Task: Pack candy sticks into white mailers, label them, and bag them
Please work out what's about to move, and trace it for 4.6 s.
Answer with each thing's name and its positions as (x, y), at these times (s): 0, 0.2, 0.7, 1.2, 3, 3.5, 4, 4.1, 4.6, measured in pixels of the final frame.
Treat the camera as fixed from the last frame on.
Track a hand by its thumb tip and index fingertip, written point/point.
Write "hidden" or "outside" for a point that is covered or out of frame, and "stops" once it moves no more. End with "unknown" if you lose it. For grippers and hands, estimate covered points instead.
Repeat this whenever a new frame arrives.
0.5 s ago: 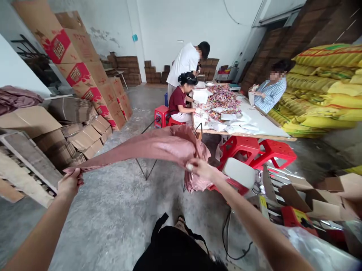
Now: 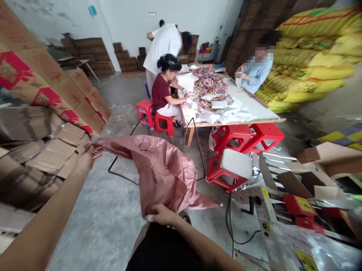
pink woven sack: (161, 173) (157, 168) (145, 162) (170, 163) (145, 144) (142, 144) (139, 145) (139, 145) (154, 146)
left hand: (95, 145)/(98, 144) (128, 143)/(115, 136) (129, 160)/(130, 162) (145, 166)/(144, 169) unknown
right hand: (146, 221)/(148, 221) (127, 189)/(125, 188) (123, 184)/(125, 175) (181, 163)/(181, 162) (148, 101)/(147, 101) unknown

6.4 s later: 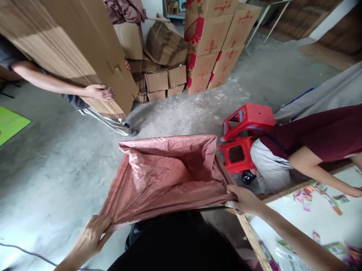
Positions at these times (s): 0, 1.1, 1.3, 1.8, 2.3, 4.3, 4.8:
pink woven sack: (170, 179) (169, 184) (169, 183) (172, 181) (172, 183) (161, 181) (161, 180)
left hand: (111, 231)/(113, 224) (106, 225)/(113, 221) (103, 226)/(110, 223) (104, 220)/(113, 213) (113, 223)/(115, 212) (119, 231)/(124, 217) (126, 225)/(126, 207)
right hand: (227, 204)/(232, 199) (233, 224)/(227, 222) (233, 225)/(229, 223) (230, 222)/(228, 220) (229, 226)/(228, 225) unknown

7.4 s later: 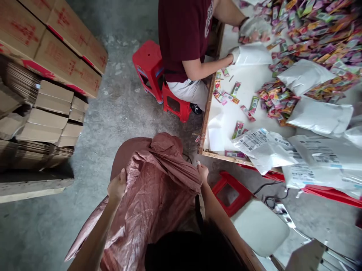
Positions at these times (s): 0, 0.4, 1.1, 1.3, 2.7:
pink woven sack: (148, 197) (147, 194) (143, 193) (138, 187) hidden
right hand: (197, 160)/(197, 170) (195, 167)/(195, 167) (171, 144)/(171, 136) (153, 148)/(151, 151) (199, 154)/(193, 154)

